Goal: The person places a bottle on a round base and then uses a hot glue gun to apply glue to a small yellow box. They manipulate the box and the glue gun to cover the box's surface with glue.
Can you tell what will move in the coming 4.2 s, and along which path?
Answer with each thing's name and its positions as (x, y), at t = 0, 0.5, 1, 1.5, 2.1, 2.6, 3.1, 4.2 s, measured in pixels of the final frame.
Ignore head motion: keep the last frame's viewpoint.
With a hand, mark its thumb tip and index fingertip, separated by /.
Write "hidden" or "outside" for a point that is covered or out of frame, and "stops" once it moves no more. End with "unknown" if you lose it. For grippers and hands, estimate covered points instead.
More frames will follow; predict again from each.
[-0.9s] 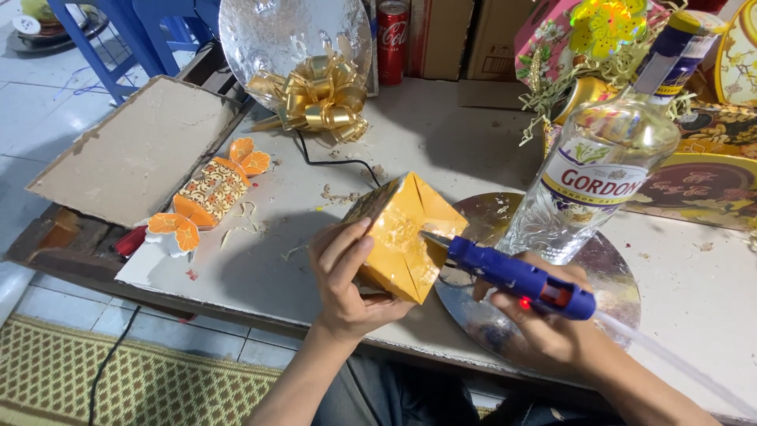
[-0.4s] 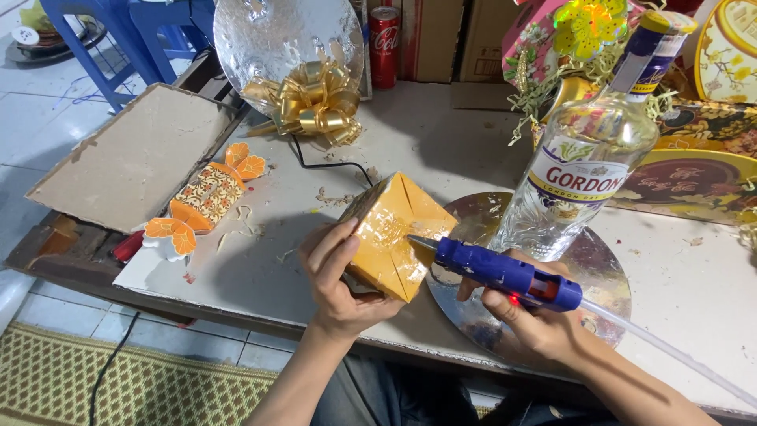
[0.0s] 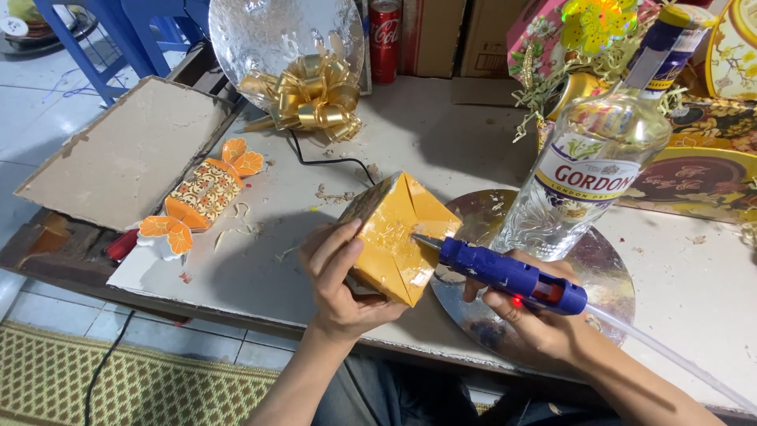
blue hot glue gun: (506, 273) (504, 286) (495, 299) (497, 296) (501, 282) (522, 262) (505, 261) (503, 269)
left hand: (421, 278)/(354, 249) (425, 274)/(359, 246) (425, 274)/(364, 240) (427, 270)/(367, 238) (428, 271)/(362, 234) (425, 260)/(366, 228) (422, 260)/(368, 228) (426, 266)/(371, 231)
right hand: (485, 296)/(478, 288) (483, 303)/(485, 282) (479, 322)/(494, 274) (481, 315)/(502, 280) (480, 302)/(489, 283) (494, 295)/(498, 287) (486, 290)/(488, 287) (475, 285)/(478, 292)

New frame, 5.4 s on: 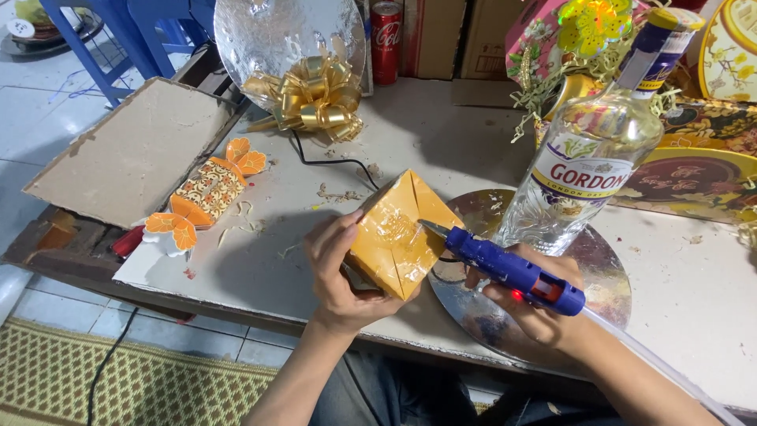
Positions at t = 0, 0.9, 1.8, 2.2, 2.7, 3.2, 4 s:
blue hot glue gun: (510, 269) (506, 276) (506, 268) (513, 264) (508, 274) (510, 274) (513, 288)
right hand: (479, 283)/(483, 277) (484, 297)/(484, 276) (486, 291)/(474, 297) (492, 288)/(476, 280) (508, 292)/(506, 280) (485, 299)/(488, 289) (489, 307)/(506, 269)

